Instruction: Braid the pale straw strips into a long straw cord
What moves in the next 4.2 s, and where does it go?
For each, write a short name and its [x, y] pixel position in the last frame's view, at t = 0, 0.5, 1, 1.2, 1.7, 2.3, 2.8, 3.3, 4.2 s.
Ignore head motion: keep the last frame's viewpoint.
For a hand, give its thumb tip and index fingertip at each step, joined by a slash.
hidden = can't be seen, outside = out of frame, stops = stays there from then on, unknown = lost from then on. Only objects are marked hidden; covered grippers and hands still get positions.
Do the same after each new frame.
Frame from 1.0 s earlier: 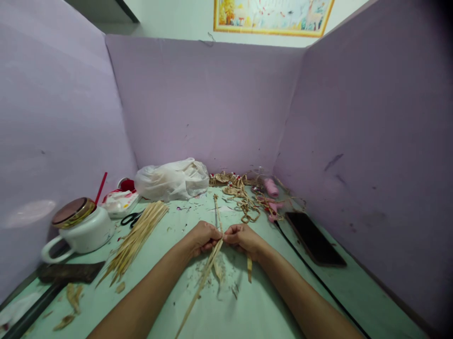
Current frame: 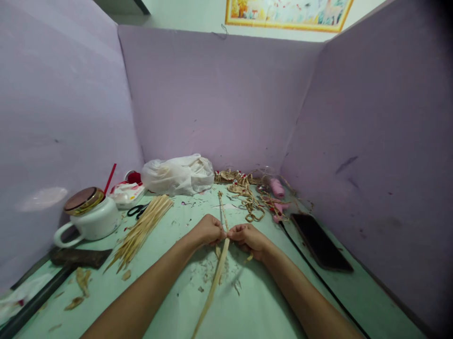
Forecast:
left hand: [223, 238]/[224, 237] [230, 238]/[229, 243] [240, 256]/[240, 255] [220, 228]/[223, 232] [230, 240]/[231, 240] [231, 237]/[231, 241] [229, 238]/[230, 242] [229, 234]/[229, 237] [230, 239]/[228, 239]
right hand: [227, 235]/[231, 237] [234, 240]/[232, 237] [232, 241]/[232, 241] [231, 238]/[231, 241] [231, 239]/[231, 236] [232, 241]/[233, 237] [232, 245]/[231, 247] [235, 257]/[237, 263] [245, 241]/[246, 246]

